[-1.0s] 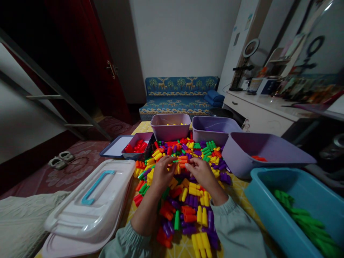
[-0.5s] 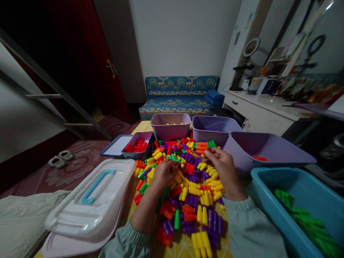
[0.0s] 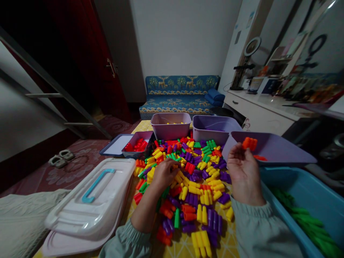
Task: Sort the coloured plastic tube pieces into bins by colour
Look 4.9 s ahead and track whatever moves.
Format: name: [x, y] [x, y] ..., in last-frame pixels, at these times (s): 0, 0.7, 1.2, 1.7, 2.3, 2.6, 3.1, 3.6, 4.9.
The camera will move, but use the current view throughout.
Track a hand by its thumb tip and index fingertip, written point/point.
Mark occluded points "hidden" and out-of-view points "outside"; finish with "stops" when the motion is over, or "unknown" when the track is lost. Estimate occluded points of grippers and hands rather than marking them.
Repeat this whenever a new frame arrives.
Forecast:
red tube piece: [190, 168] [190, 167] [184, 164] [140, 146] hidden hidden hidden hidden hidden
yellow tube piece: hidden hidden hidden [179, 176] [179, 176] [179, 176] [185, 169] stops
yellow tube piece: hidden hidden hidden hidden hidden hidden [173, 175] [174, 180] [174, 167]
left hand: [178, 169]/[181, 166] [180, 173]/[183, 168] [182, 169]/[184, 162] [143, 149]/[140, 150] [165, 160]/[165, 158] [172, 184]/[177, 177] [170, 169]/[174, 165] [173, 169]/[175, 163] [174, 168]/[174, 165]
right hand: [246, 147]/[247, 144] [189, 168]/[189, 161] [184, 168]/[183, 159] [184, 168]/[184, 160] [184, 171]/[181, 164] [182, 180]/[178, 167] [188, 171]/[187, 168] [185, 171]/[183, 165] [186, 168]/[184, 165]

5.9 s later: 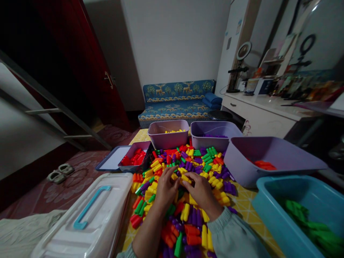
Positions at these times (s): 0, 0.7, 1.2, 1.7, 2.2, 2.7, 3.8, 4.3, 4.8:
yellow tube piece: [186, 178] [177, 162] [171, 139] hidden hidden hidden hidden hidden hidden
purple tube piece: hidden hidden hidden hidden hidden [194, 170] [182, 173] [185, 170] hidden
left hand: [179, 178]/[180, 167] [171, 173]/[173, 170] [162, 136]/[163, 135] [171, 161]/[172, 157] [180, 186]/[184, 177] [180, 186]/[183, 179] [179, 179]/[180, 176] [185, 173]/[185, 166] [185, 153]/[185, 146]
right hand: [185, 181]/[182, 177] [180, 162]/[178, 162] [170, 139]/[171, 138] [180, 153]/[179, 150] [207, 189]/[195, 184] [188, 174]/[190, 169] [183, 175]/[184, 169] [186, 170]/[190, 170] [204, 146]/[205, 142]

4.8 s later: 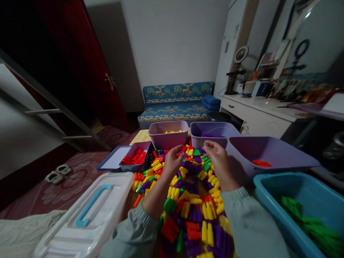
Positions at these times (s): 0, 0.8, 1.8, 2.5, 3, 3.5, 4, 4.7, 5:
left hand: [185, 151]/[185, 145] [185, 180]/[184, 164] [186, 176]/[182, 163] [185, 179]/[184, 175] stops
right hand: [204, 144]/[205, 141] [186, 175]/[183, 165] [187, 168]/[187, 158] [182, 171]/[179, 168] [182, 170]/[181, 170] stops

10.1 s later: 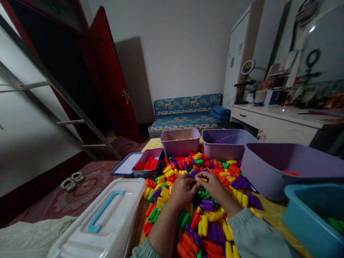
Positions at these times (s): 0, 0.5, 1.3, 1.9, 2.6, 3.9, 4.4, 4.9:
left hand: [199, 185]/[199, 183] [199, 185]/[199, 183] [199, 185]/[199, 184] [199, 185]/[198, 183] [178, 179]/[175, 168] [191, 175]/[186, 165] [191, 172]/[190, 168] [193, 170]/[192, 166]
right hand: [196, 178]/[194, 179] [196, 178]/[194, 179] [196, 178]/[194, 179] [196, 178]/[195, 180] [201, 178]/[199, 175] [197, 184]/[196, 172] [196, 178]/[193, 170] [193, 176]/[191, 172]

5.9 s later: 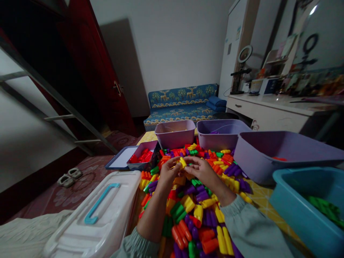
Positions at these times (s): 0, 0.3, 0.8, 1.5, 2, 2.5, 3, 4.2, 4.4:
yellow tube piece: [183, 163] [182, 162] [177, 122] hidden hidden hidden hidden hidden hidden
purple tube piece: hidden hidden hidden hidden hidden [192, 168] [190, 170] [182, 163] [179, 161]
left hand: [185, 162]/[181, 157] [182, 163]/[180, 158] [175, 125]/[176, 121] [188, 165]/[189, 159] [182, 176]/[190, 170] [188, 175]/[188, 169] [189, 174]/[190, 168] [188, 164]/[185, 161] [184, 163]/[181, 160]
right hand: [185, 167]/[183, 159] [199, 156]/[199, 154] [203, 157]/[203, 157] [202, 156]/[202, 158] [201, 158]/[199, 160] [199, 165]/[196, 160] [195, 170]/[191, 165] [192, 171]/[189, 168] [194, 172]/[189, 170]

